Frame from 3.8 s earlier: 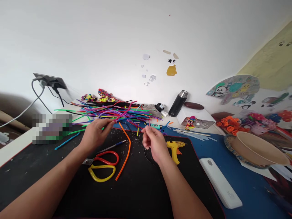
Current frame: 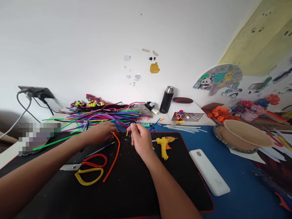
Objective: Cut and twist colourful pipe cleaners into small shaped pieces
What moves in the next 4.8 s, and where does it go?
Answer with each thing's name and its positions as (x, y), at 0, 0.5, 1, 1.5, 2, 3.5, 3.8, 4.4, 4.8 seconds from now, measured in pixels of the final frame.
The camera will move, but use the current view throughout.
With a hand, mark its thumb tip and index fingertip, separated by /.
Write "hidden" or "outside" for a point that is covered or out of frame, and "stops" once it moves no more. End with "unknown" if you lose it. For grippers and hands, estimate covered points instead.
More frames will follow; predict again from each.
orange pipe cleaner: (117, 155) (118, 131) (106, 105) (113, 125) (115, 135) (107, 143) (105, 144) (105, 145) (104, 138)
left hand: (113, 135)/(116, 136) (114, 130)/(113, 132) (103, 123)/(103, 124) (105, 129)/(106, 130) (109, 136)/(110, 136) (109, 132)/(114, 135) (107, 130)/(111, 133) (108, 131)/(110, 135) (104, 125)/(104, 132)
right hand: (132, 123)/(127, 131) (126, 127)/(123, 134) (120, 131)/(119, 136) (124, 126)/(123, 134) (127, 125)/(124, 131) (109, 141)/(115, 156) (107, 144)/(112, 160) (106, 146)/(110, 161) (108, 143)/(110, 150)

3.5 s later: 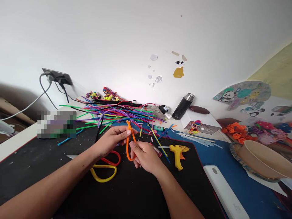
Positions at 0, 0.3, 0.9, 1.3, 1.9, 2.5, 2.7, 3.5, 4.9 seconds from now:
orange pipe cleaner: (130, 144) (128, 145) (127, 145) (126, 137) (125, 131) (126, 131) (125, 131) (126, 131) (125, 134)
left hand: (133, 132)/(134, 136) (131, 129)/(131, 133) (132, 131)/(131, 135) (127, 123)/(124, 130) (123, 122)/(121, 128) (124, 123)/(122, 128) (123, 123)/(121, 128) (125, 122)/(122, 127) (119, 119)/(115, 126)
right hand: (130, 141)/(132, 157) (128, 144)/(129, 160) (125, 145)/(126, 161) (128, 142)/(127, 149) (125, 146)/(129, 148) (127, 143)/(129, 148) (128, 143)/(129, 149) (132, 143)/(129, 148) (132, 141)/(135, 154)

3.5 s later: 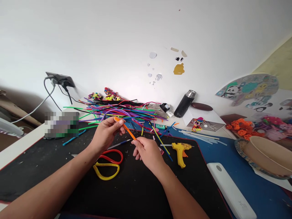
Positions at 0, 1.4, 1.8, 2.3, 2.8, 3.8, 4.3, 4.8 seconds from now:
left hand: (125, 121)/(123, 126) (120, 118)/(116, 125) (126, 128)/(130, 129) (126, 128)/(128, 132) (116, 117)/(119, 120) (126, 127)/(127, 127) (126, 127)/(127, 127) (126, 125)/(127, 125)
right hand: (133, 141)/(131, 147) (133, 139)/(137, 152) (133, 138)/(136, 152) (133, 139)/(136, 153) (135, 138)/(138, 152) (138, 134)/(138, 149) (138, 133)/(139, 149) (137, 133)/(135, 137)

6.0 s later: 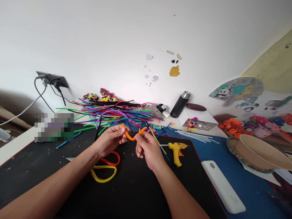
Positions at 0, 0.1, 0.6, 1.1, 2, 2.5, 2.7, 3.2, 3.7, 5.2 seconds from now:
left hand: (127, 130)/(128, 131) (128, 131)/(129, 133) (131, 135)/(130, 139) (129, 137)/(131, 137) (133, 137)/(130, 144) (132, 137)/(130, 144) (130, 137)/(129, 145) (133, 141)/(129, 143) (130, 132)/(125, 135) (129, 131)/(125, 134)
right hand: (136, 133)/(137, 141) (135, 134)/(136, 141) (131, 138)/(132, 145) (128, 141)/(129, 148) (130, 141)/(132, 147) (128, 145)/(131, 151) (128, 145)/(129, 152) (125, 147)/(127, 153) (128, 141)/(127, 148) (131, 136)/(127, 148)

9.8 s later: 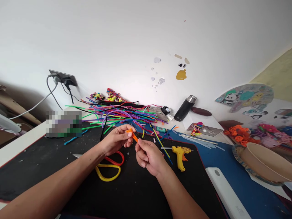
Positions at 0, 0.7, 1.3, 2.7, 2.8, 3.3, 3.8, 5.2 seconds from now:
left hand: (132, 134)/(133, 133) (131, 133)/(129, 135) (129, 135)/(128, 136) (132, 130)/(127, 133) (132, 130)/(127, 134) (132, 130)/(127, 134) (132, 133)/(134, 131) (133, 131)/(130, 134)
right hand: (139, 138)/(137, 151) (140, 136)/(133, 148) (138, 139)/(138, 151) (135, 141)/(131, 148) (136, 141)/(131, 147) (136, 140)/(132, 150) (138, 137)/(135, 150) (137, 138)/(133, 147)

